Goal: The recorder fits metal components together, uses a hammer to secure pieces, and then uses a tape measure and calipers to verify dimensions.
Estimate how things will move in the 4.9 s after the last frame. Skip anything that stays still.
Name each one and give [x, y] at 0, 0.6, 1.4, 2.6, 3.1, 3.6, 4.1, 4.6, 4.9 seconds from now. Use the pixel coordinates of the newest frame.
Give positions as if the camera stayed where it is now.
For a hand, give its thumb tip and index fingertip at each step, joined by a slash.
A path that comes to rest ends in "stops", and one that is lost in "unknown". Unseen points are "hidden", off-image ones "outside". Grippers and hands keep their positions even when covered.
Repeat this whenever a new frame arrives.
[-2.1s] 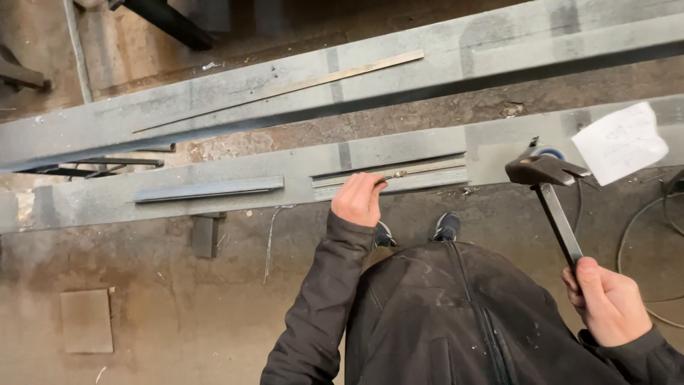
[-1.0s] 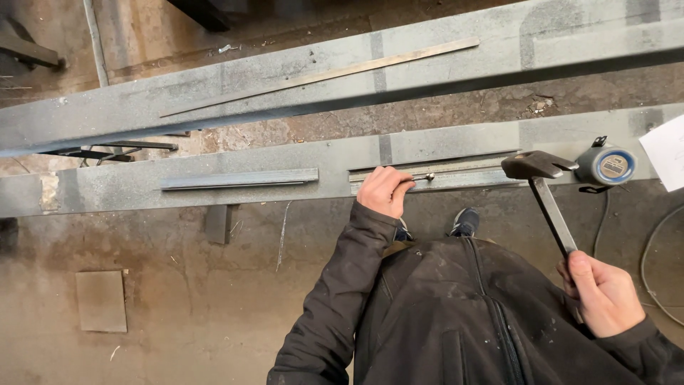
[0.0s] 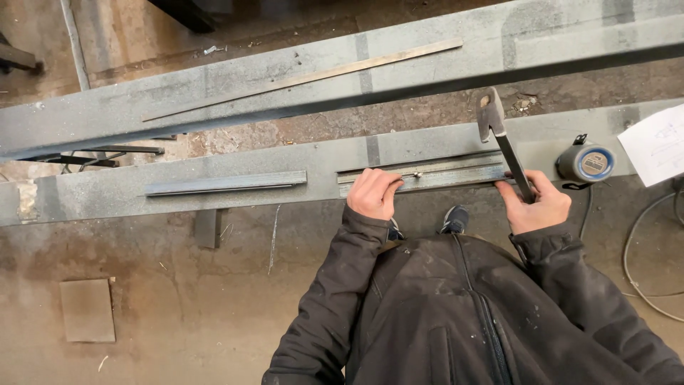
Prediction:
steel hammer: [506, 148] [509, 144] [507, 145] [511, 141] [471, 203] [467, 197] [529, 204] [489, 192] [458, 169]
T-shaped metal punch gauge: [407, 175] [404, 175] [408, 178] [407, 181] [407, 180] [405, 179] [379, 172] [333, 192] [327, 193]
left hand: [399, 182]/[399, 178] [395, 181]/[395, 177] [400, 183]/[399, 180] [397, 184]/[399, 181] [396, 184]/[399, 181] [393, 184]/[394, 180] [373, 179]/[372, 175] [327, 200]/[325, 198] [321, 201]/[320, 199]
right hand: [503, 185]/[516, 178] [503, 184]/[515, 178] [504, 183]/[516, 174] [511, 183]/[525, 175] [520, 245]/[513, 257] [511, 231]/[511, 244] [563, 261]/[546, 282] [480, 241]/[501, 252] [454, 206]/[468, 204]

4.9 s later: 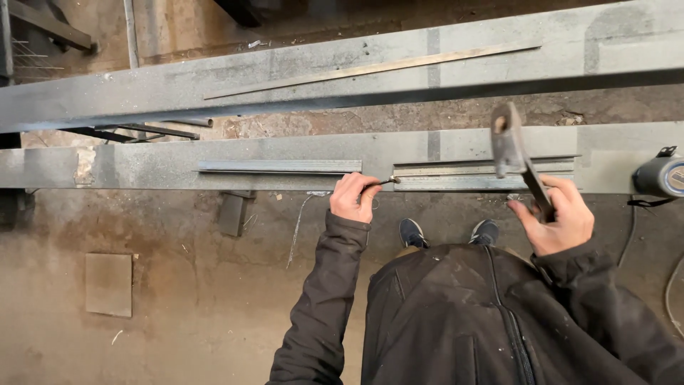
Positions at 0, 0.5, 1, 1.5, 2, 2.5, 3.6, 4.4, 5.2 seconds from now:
steel hammer: [526, 166] [480, 165] [479, 164] [474, 163] [476, 160] [476, 160] [476, 160] [460, 206] [598, 193]
T-shaped metal punch gauge: [386, 181] [390, 179] [381, 176] [383, 176] [402, 179] [404, 180] [406, 179] [403, 182] [376, 171]
left hand: [378, 189]/[378, 186] [382, 185]/[383, 181] [376, 185]/[376, 180] [380, 187]/[381, 180] [393, 187]/[395, 180] [394, 187]/[397, 180] [397, 186]/[397, 181] [398, 185]/[395, 182] [372, 180]/[372, 176]
right hand: [517, 204]/[534, 202] [512, 199]/[511, 194] [511, 197]/[510, 194] [510, 196]/[509, 188] [511, 198]/[509, 192] [510, 198]/[508, 193] [503, 192]/[505, 191] [506, 251]/[510, 271] [630, 249]/[609, 275]

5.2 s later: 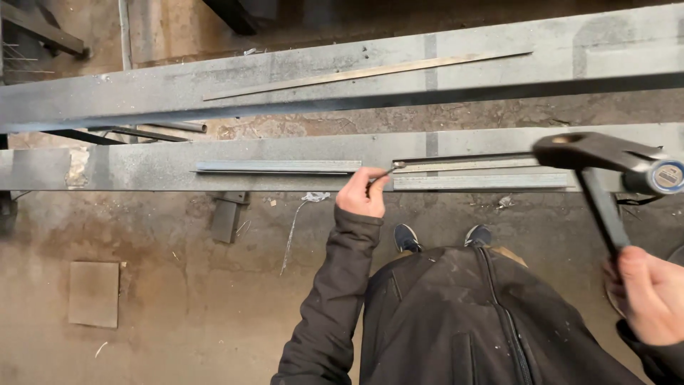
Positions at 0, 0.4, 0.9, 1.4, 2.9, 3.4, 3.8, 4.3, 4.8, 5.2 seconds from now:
steel hammer: [598, 198] outside outside outside hidden hidden hidden outside stops
T-shaped metal punch gauge: [387, 171] [385, 168] [636, 164] [663, 155] [541, 188] [431, 219] [435, 206] [486, 262] [628, 132] [459, 128]
gray and blue tape measure: [656, 178] [656, 178] [656, 178] [656, 178] [656, 178] [656, 178] [656, 178] [656, 178] [656, 178] outside
left hand: [382, 180]/[383, 175] [377, 181]/[377, 183] [572, 191]/[583, 176] [604, 185]/[613, 163] [354, 256]/[341, 236] unknown

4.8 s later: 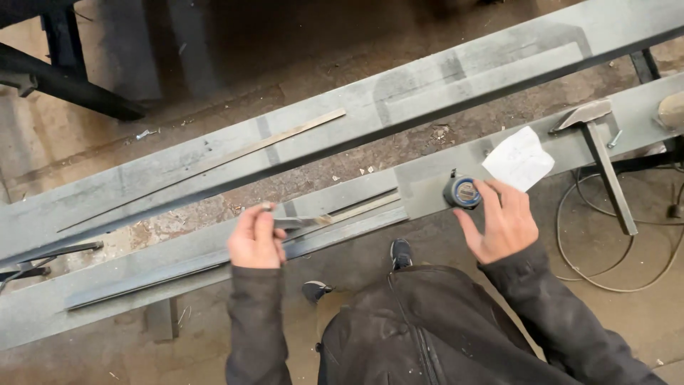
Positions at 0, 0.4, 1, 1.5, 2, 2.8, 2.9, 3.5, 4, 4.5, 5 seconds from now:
T-shaped metal punch gauge: [291, 221] [234, 224] [249, 232] stops
gray and blue tape measure: [463, 192] [440, 179] [397, 235] [353, 271] [304, 297] [264, 300] [267, 285] [305, 253] [303, 266] [305, 264] [270, 277]
short steel angle bar: [160, 279] [160, 279] [160, 279] [197, 245] [187, 268] [173, 281] [169, 282] [199, 273] [197, 277] [205, 277] [197, 279]
short steel angle bar: hidden hidden hidden [231, 235] [222, 254] [217, 265] [214, 265] [226, 264] [218, 271] [220, 274] [206, 277]
left hand: [264, 214]/[272, 206] [201, 228]/[196, 231] [213, 241]/[204, 237] [207, 256]/[196, 242] [198, 266]/[190, 263] [201, 280]/[182, 270] [197, 280]/[181, 271] [203, 280]/[191, 272] [192, 286]/[185, 276] [188, 284]/[181, 277] [189, 295]/[173, 288]
right hand: [455, 209]/[475, 180] [423, 191]/[441, 157] [377, 251]/[387, 213] [347, 281]/[343, 247] [301, 310]/[287, 274] [261, 311]/[254, 278] [263, 297]/[260, 265] [299, 253]/[300, 221] [298, 267]/[295, 234] [298, 266]/[299, 237] [271, 288]/[258, 239]

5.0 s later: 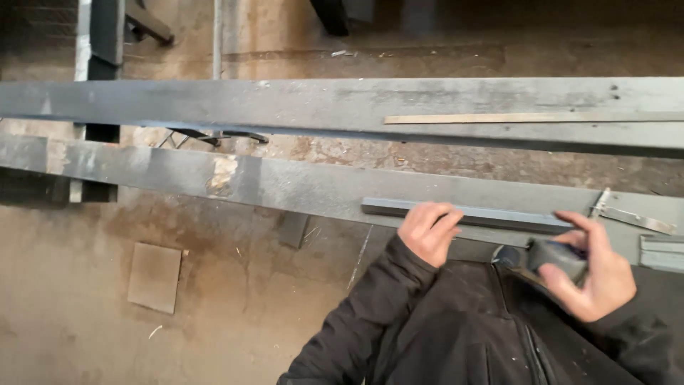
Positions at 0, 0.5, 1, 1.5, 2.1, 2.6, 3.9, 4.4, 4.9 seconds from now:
gray and blue tape measure: [556, 262] [475, 272] [486, 294] [532, 298] [565, 305] [560, 309] [595, 299] outside outside
short steel angle bar: [468, 216] [486, 216] [486, 216] [482, 216] [470, 216] [456, 225] [422, 234] [432, 238] [533, 281]
short steel angle bar: [468, 219] [487, 219] [487, 219] [481, 218] [474, 210] [475, 209] [471, 204] stops
left hand: [455, 229]/[461, 214] [469, 278]/[468, 240] [466, 288]/[455, 268] [444, 233]/[447, 211] [440, 214]/[446, 200] [433, 224]/[431, 207] [452, 241]/[439, 233] [458, 249]/[442, 230] [590, 296]/[533, 253]
right hand: [548, 274]/[566, 214] [480, 291]/[482, 230] [506, 319]/[492, 274] [526, 307]/[531, 289] [535, 309]/[546, 295] [521, 310]/[528, 301] [525, 282]/[536, 275] outside outside

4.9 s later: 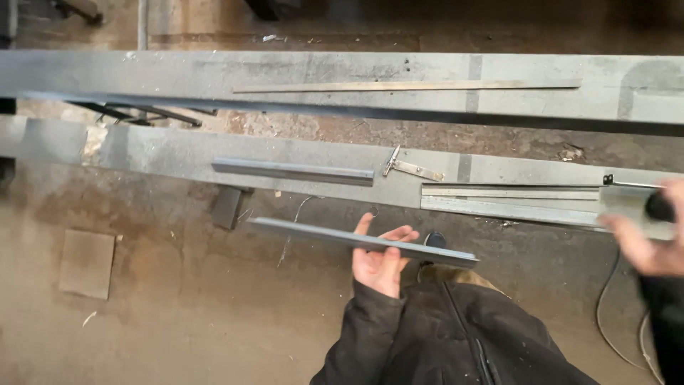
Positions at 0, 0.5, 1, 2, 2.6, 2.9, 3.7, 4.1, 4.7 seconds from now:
short steel angle bar: [363, 241] [442, 240] [501, 198] [468, 137] [458, 123] [453, 123] [456, 145] [455, 141] [452, 139]
short steel angle bar with dark edge: [510, 191] [510, 191] [510, 191] [510, 191] [510, 191] [510, 191] [510, 175] stops
left hand: [395, 249]/[367, 218] [463, 250]/[431, 204] [396, 220]/[370, 188] [437, 184]/[436, 164] [426, 172]/[428, 154] [424, 173]/[419, 168] [427, 185]/[446, 150] [430, 185]/[442, 155] [432, 183]/[440, 152]
right hand: [612, 213]/[661, 180] [506, 292]/[525, 248] [536, 212]/[533, 190] [409, 143]/[484, 121] [396, 129]/[496, 109] [389, 126]/[482, 114] [471, 172]/[478, 163] [473, 166]/[481, 163] [474, 165]/[481, 162]

